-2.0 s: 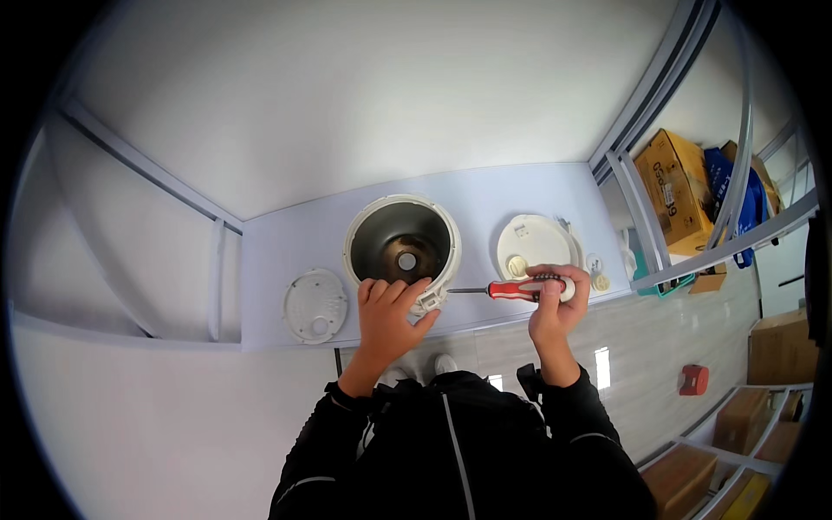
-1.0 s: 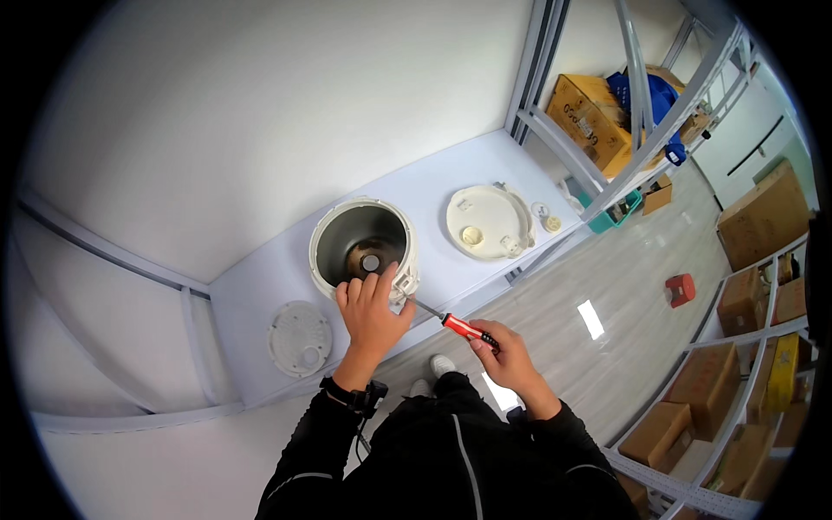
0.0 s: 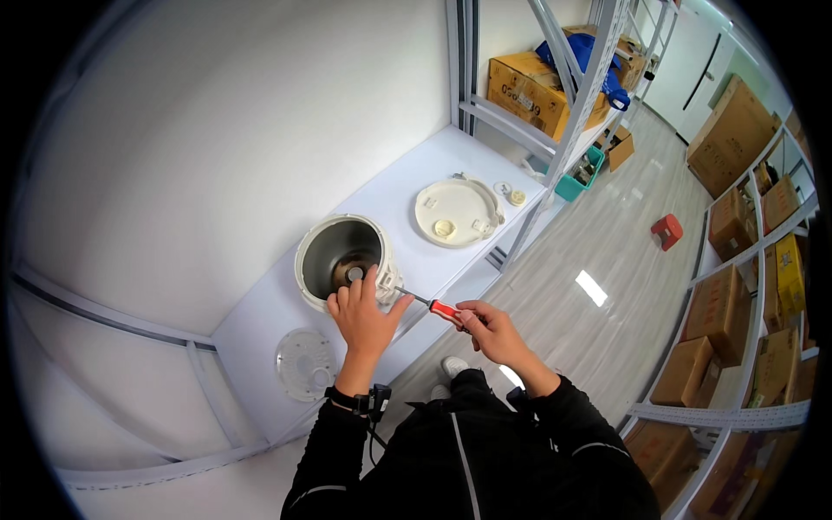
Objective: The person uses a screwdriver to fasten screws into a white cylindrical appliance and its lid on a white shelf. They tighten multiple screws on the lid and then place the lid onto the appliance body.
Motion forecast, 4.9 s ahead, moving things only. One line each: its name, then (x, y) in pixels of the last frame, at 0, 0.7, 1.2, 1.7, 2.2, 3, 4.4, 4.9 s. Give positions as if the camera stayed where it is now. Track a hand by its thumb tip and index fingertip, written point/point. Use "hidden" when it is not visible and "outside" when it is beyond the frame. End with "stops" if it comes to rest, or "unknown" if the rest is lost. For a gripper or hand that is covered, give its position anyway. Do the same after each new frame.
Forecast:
left hand: (409, 298)/(374, 268) (410, 301)/(375, 267) (439, 310)/(446, 318) (433, 312)/(440, 310) (428, 317)/(435, 311) (434, 312)/(437, 307) (387, 289)/(398, 282) (387, 290)/(399, 284)
right hand: (462, 312)/(454, 309) (460, 324)/(447, 301) (447, 339)/(445, 307) (447, 340)/(450, 318) (450, 326)/(443, 326) (442, 335)/(443, 310) (453, 334)/(450, 306) (458, 332)/(450, 303)

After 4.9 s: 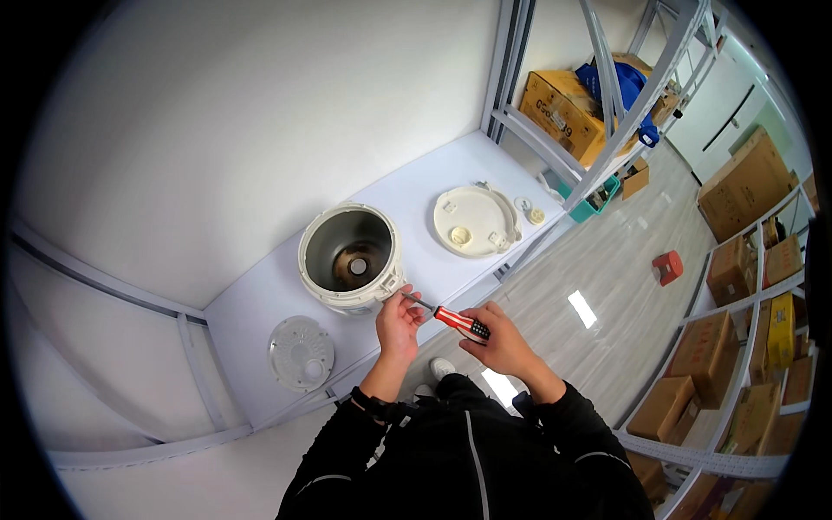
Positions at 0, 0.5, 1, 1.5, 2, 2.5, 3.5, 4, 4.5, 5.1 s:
red-handled screwdriver: (446, 316) (458, 320) (463, 315) (432, 292) (425, 280) (430, 271) (437, 270) (421, 274) (411, 279) (402, 274)
small white plastic hinge cover: (393, 283) (393, 283) (393, 283) (393, 283) (394, 292) (407, 297) (415, 298) (402, 299) (395, 294) (388, 293)
left hand: (396, 291)/(408, 286) (406, 298)/(414, 291) (375, 302)/(385, 296) (380, 330)/(382, 322) (393, 312)/(378, 308) (402, 314)/(390, 316) (403, 312)/(392, 309) (406, 313)/(385, 312) (401, 309)/(372, 294) (399, 300)/(368, 282)
right hand: (464, 345)/(460, 315) (476, 348)/(472, 322) (466, 326)/(469, 316) (430, 307)/(414, 273) (422, 297)/(405, 271) (424, 292)/(415, 279) (429, 288)/(422, 277) (416, 288)/(410, 277) (413, 290)/(402, 277) (407, 284)/(405, 273)

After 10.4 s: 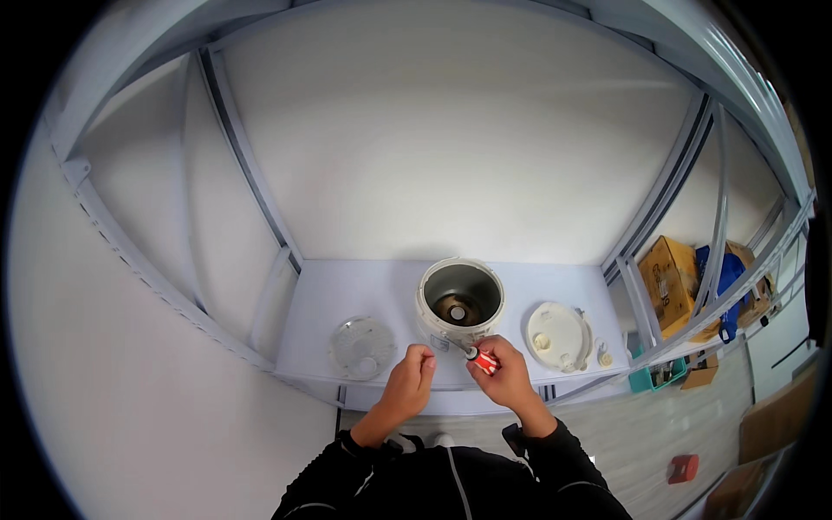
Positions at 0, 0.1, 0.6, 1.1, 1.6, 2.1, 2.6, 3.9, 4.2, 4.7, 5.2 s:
red-handled screwdriver: (481, 359) (471, 367) (433, 404) (423, 423) (417, 429) (409, 427) (402, 436) (498, 391) (500, 387) (496, 388) (488, 386)
left hand: (432, 361)/(429, 354) (426, 371)/(424, 367) (388, 397)/(393, 388) (374, 407)/(371, 390) (356, 402)/(360, 394) (351, 401)/(358, 394) (360, 387)/(370, 384) (471, 349)/(477, 350) (474, 349)/(478, 347) (469, 347)/(474, 347) (475, 353)/(479, 355)
right hand: (469, 365)/(478, 351) (460, 373)/(468, 359) (423, 410)/(429, 397) (415, 430)/(422, 418) (412, 437)/(419, 425) (406, 438)/(408, 422) (412, 458)/(410, 435) (499, 417)/(497, 390) (499, 415)/(499, 388) (494, 411)/(498, 383) (489, 406)/(501, 379)

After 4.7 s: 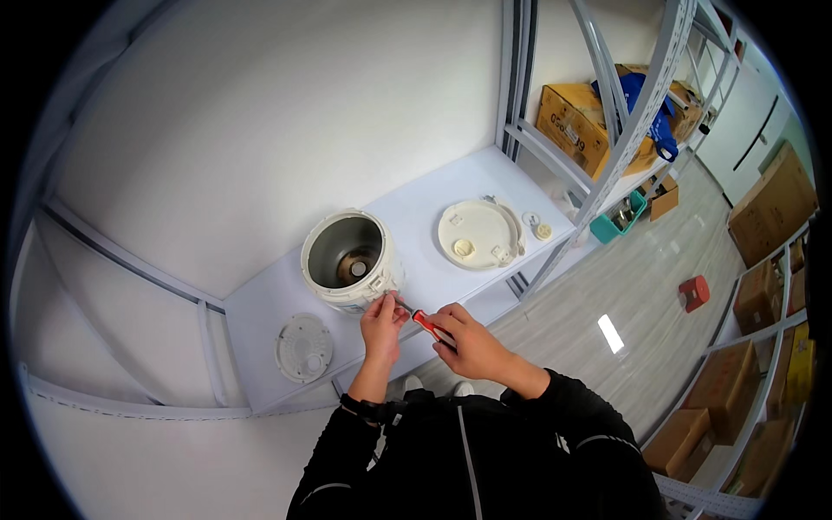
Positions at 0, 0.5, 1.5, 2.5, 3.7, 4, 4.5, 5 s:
left hand: (388, 295)/(395, 291) (395, 297)/(403, 296) (403, 297)/(409, 298) (400, 293)/(410, 295) (398, 297)/(405, 304) stops
right hand: (439, 346)/(424, 318) (430, 345)/(428, 311) (439, 345)/(439, 316) (438, 339)/(443, 318) (436, 338)/(436, 322) (436, 336)/(434, 317) stops

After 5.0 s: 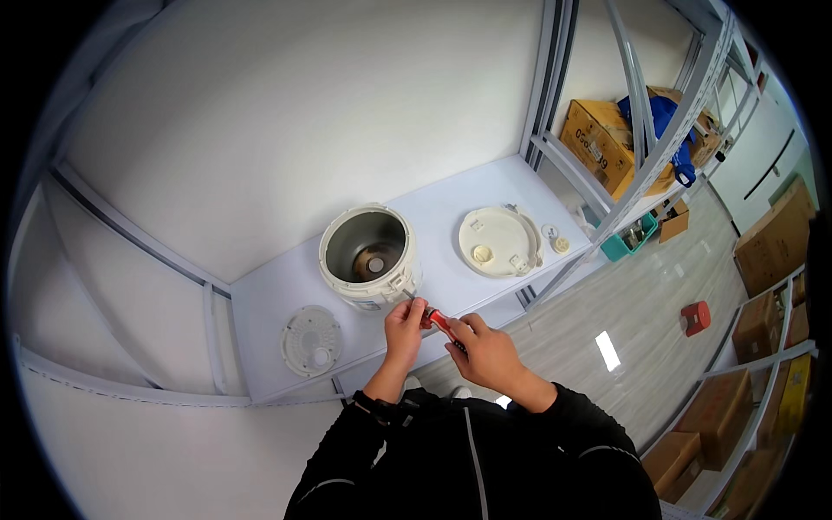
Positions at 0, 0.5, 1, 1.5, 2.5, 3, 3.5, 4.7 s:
red-handled screwdriver: (439, 321) (440, 323) (442, 325) (454, 327) (391, 343) (365, 350) (368, 330) (366, 337)
left hand: (418, 298)/(425, 303) (417, 296)/(423, 304) (420, 296)/(423, 311) (431, 300)/(433, 314) (316, 365)/(304, 359) (309, 355)/(287, 339) (312, 369)/(295, 354) (317, 363)/(301, 341)
right hand: (450, 346)/(449, 319) (448, 342)/(451, 323) (446, 347)/(449, 326) (461, 351)/(459, 321) (392, 354)/(390, 343) (364, 367)/(365, 359) (363, 346)/(366, 331) (361, 354)/(361, 336)

